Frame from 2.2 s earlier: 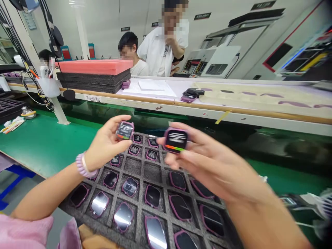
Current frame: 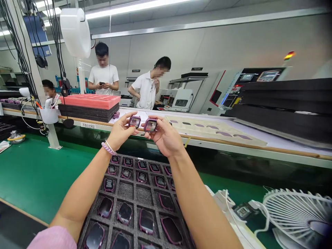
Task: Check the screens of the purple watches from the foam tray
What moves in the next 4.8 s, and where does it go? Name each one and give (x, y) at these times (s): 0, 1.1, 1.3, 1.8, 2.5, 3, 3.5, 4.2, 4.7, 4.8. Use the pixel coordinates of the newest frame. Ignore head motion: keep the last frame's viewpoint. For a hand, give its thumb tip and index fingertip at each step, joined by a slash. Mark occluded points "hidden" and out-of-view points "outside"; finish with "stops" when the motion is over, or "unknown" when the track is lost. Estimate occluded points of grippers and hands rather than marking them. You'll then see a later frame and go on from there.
purple smartwatch: (134, 122) (127, 120) (126, 119) (124, 118) (125, 118) (127, 119) (128, 120) (126, 118) (126, 131) (126, 134)
purple smartwatch: (150, 126) (159, 126) (163, 126) (166, 126) (165, 126) (165, 127) (164, 127) (167, 126) (164, 140) (163, 142)
left hand: (136, 129)/(137, 112) (132, 127)/(127, 110) (130, 127)/(127, 110) (128, 125)/(125, 107) (130, 126)/(126, 108) (131, 125)/(128, 109) (127, 125)/(129, 112) (123, 119)/(125, 106) unknown
right hand: (154, 119)/(149, 117) (157, 132)/(159, 118) (161, 132)/(163, 118) (163, 134)/(166, 118) (165, 133)/(165, 118) (165, 134)/(164, 119) (163, 132)/(162, 120) (174, 126)/(172, 117) unknown

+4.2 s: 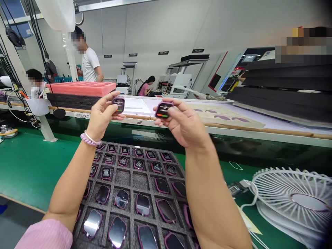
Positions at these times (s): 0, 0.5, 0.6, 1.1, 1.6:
purple smartwatch: (118, 104) (119, 118) (120, 121) (121, 135) (127, 175)
purple smartwatch: (164, 111) (160, 125) (159, 128) (155, 143) (139, 174)

